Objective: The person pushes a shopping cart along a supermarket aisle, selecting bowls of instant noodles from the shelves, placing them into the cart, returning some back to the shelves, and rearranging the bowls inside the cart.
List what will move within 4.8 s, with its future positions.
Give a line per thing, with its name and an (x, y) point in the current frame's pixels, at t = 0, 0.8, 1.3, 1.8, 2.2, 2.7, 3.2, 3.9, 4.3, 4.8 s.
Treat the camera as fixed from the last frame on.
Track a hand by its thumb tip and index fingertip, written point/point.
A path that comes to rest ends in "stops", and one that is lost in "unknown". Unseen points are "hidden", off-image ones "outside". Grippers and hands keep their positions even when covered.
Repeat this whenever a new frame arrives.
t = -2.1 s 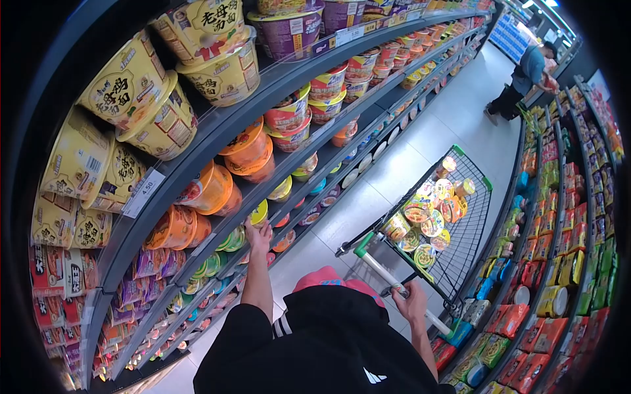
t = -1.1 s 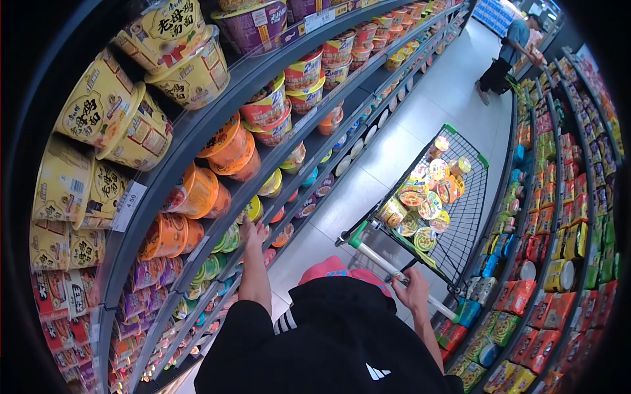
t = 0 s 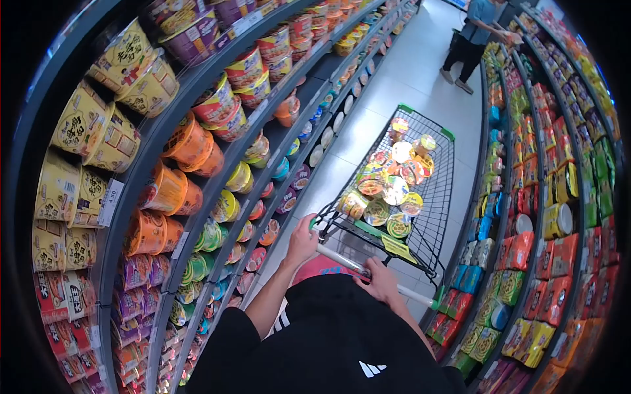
shopping cart with green trim: (394, 197) (404, 235) (404, 245) (398, 240) (390, 234) (384, 226) (379, 224) (381, 229) (385, 238) (389, 244)
yellow-lidded noodle bowl: (411, 204) (411, 204) (411, 204) (411, 204) (411, 204) (403, 234) (402, 232) (407, 274) (389, 309) (384, 321)
left hand: (313, 230)/(314, 213) (299, 271)/(300, 255) (292, 285)/(289, 276) (298, 286)/(290, 284) (294, 286)/(288, 288) (289, 286)/(283, 285) (288, 285)/(283, 285) (291, 284)/(286, 283) (299, 274)/(293, 270) (356, 292)/(345, 268)
right hand: (355, 278)/(364, 268) (411, 311)/(419, 304) (403, 326)/(412, 317) (392, 282)/(401, 270) (383, 272)/(387, 266) (379, 248)/(396, 234) (394, 239)/(405, 225) (397, 271)/(419, 253) (374, 296)/(408, 272) (378, 306)/(418, 278)

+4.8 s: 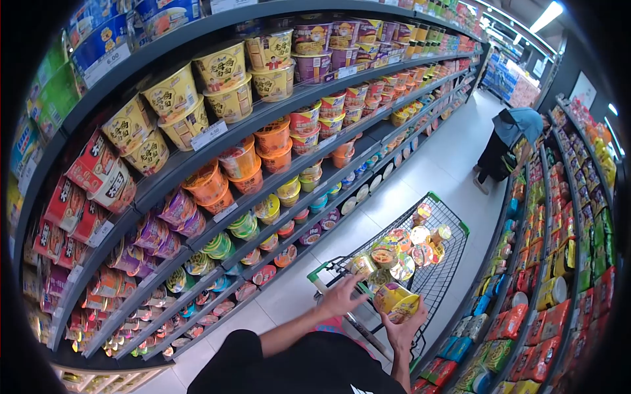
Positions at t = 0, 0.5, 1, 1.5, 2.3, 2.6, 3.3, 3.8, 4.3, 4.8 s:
shopping cart with green trim: (404, 261) (404, 261) (402, 261) (401, 257) (398, 223) (394, 215) (392, 203) (399, 206) (412, 200) (421, 194)
yellow-lidded noodle bowl: (396, 302) (364, 287) (293, 256) (273, 221) (269, 205) stops
left hand: (367, 297)/(363, 276) (352, 298)/(346, 268) (284, 263)/(274, 254) (264, 226)/(260, 225) (254, 205)/(253, 212) (252, 205)/(251, 214) (297, 213)/(296, 216) (336, 227)/(330, 220) (349, 231)/(343, 222) (363, 235)/(355, 228)
right hand: (382, 315)/(422, 297) (349, 329)/(384, 299) (348, 322)/(352, 315) (344, 319)/(348, 314) (344, 288)/(346, 283) (345, 278)/(348, 273) (348, 266)/(351, 264) (365, 263)/(368, 263) (383, 261)/(384, 259) (405, 230)/(398, 226)

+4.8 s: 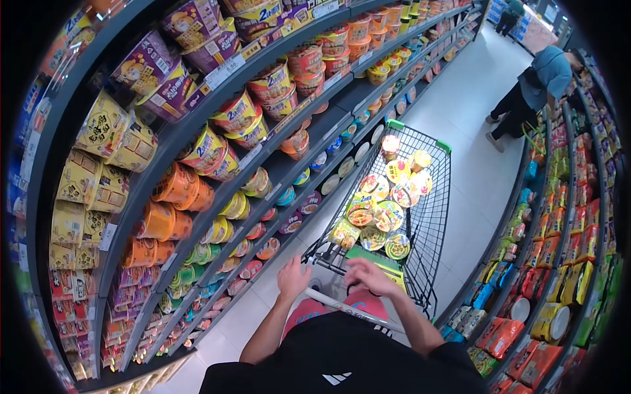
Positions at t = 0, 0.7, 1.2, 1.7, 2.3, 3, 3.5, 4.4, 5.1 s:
shopping cart with green trim: (386, 212) (399, 204) (407, 207) (411, 199) (403, 188) (406, 165) (405, 153) (408, 145) (409, 146)
green and yellow noodle bowl: (360, 212) (376, 210) (390, 211) (358, 234) (312, 235) (311, 195) (314, 180) (300, 180) (283, 167)
left hand: (308, 267)/(300, 258) (340, 278)/(332, 267) (340, 272)/(333, 258) (348, 246)/(337, 226) (292, 247)/(294, 238) (300, 182)/(282, 173) (300, 166)/(284, 155) (284, 174)/(286, 178) (276, 168)/(278, 169)
right hand: (354, 271)/(348, 261) (385, 212)/(389, 217) (401, 223)/(402, 231) (382, 249)/(384, 257) (371, 278)/(373, 264) (380, 257)/(384, 244) (386, 238)/(393, 229) (391, 221)/(395, 215) (391, 221)/(396, 214)

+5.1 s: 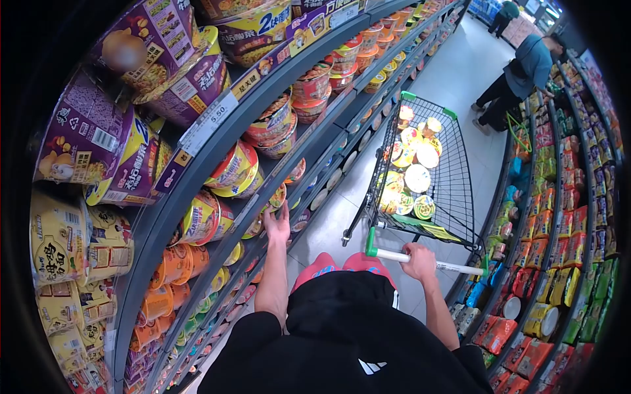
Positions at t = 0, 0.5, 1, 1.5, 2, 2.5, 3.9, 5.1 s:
shopping cart with green trim: (421, 179) (420, 180) (423, 181) (424, 181) (429, 179) (430, 174) (436, 166) (424, 169)
green and yellow noodle bowl: (389, 201) (389, 201) (389, 201) (389, 201) (389, 201) (389, 201) (415, 201) (327, 223)
left hand: (270, 205)/(271, 202) (270, 202)/(266, 203) (270, 200)/(273, 202) (289, 209)/(273, 210) (366, 225)/(363, 211) (371, 230)/(363, 217) (373, 204)/(368, 195) (307, 236)/(337, 212)
right hand: (403, 260)/(407, 251) (402, 258)/(407, 254) (404, 258)/(409, 254) (404, 258)/(407, 252) (399, 257)/(402, 250) (399, 237)/(392, 227) (408, 231)/(429, 195) (372, 245)/(370, 230)

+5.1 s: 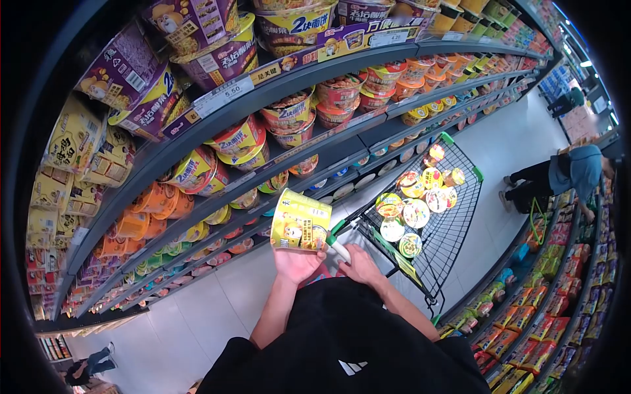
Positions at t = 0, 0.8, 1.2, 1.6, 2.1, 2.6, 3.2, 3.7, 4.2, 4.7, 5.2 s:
shopping cart with green trim: (419, 214) (421, 213) (421, 216) (421, 221) (422, 228) (424, 233) (431, 230) (433, 218) (441, 210) (449, 217) (443, 231)
green and yellow noodle bowl: (301, 223) (281, 196) (281, 190) (271, 181) stops
left hand: (279, 226)/(314, 217) (271, 205)/(269, 200) (271, 196)/(266, 191) (256, 180)/(253, 179) (258, 177)/(256, 179) (358, 249)/(351, 234) (363, 258)/(352, 243) (370, 254)/(358, 241) (384, 251)/(373, 235) (395, 253)/(384, 236) (395, 274)/(383, 261)
right hand: (339, 263)/(345, 249) (339, 260)/(343, 247) (339, 259)/(344, 247) (344, 267)/(347, 254) (348, 286)/(352, 274) (340, 295)/(344, 281) (394, 259)/(397, 253) (414, 236)/(422, 238) (420, 231)/(425, 230) (443, 244)/(446, 239) (460, 290)/(471, 285)

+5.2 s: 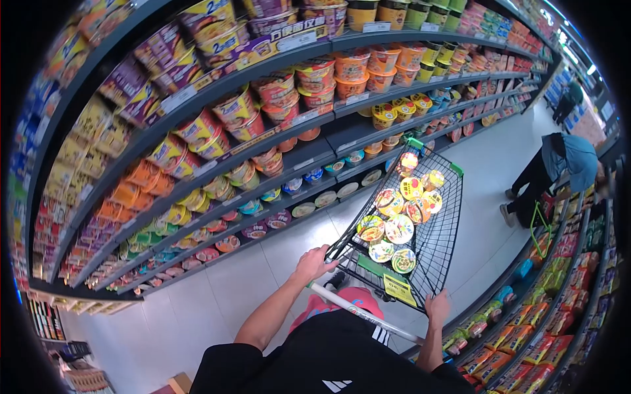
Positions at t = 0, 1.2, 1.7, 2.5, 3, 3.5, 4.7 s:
shopping cart with green trim: (399, 227) (379, 269) (365, 272) (338, 282) (318, 289) (299, 297) (272, 313)
left hand: (337, 263)/(328, 251) (329, 331)/(318, 320) (324, 342)/(311, 335) (316, 359)/(301, 354) (310, 370)/(299, 368) (306, 377)/(295, 377) (308, 383)/(296, 384)
right hand: (428, 297)/(442, 293) (430, 312)/(441, 305) (423, 305)/(435, 296) (406, 302)/(417, 291) (392, 304)/(401, 291) (374, 302)/(382, 288) (327, 291)/(332, 273)

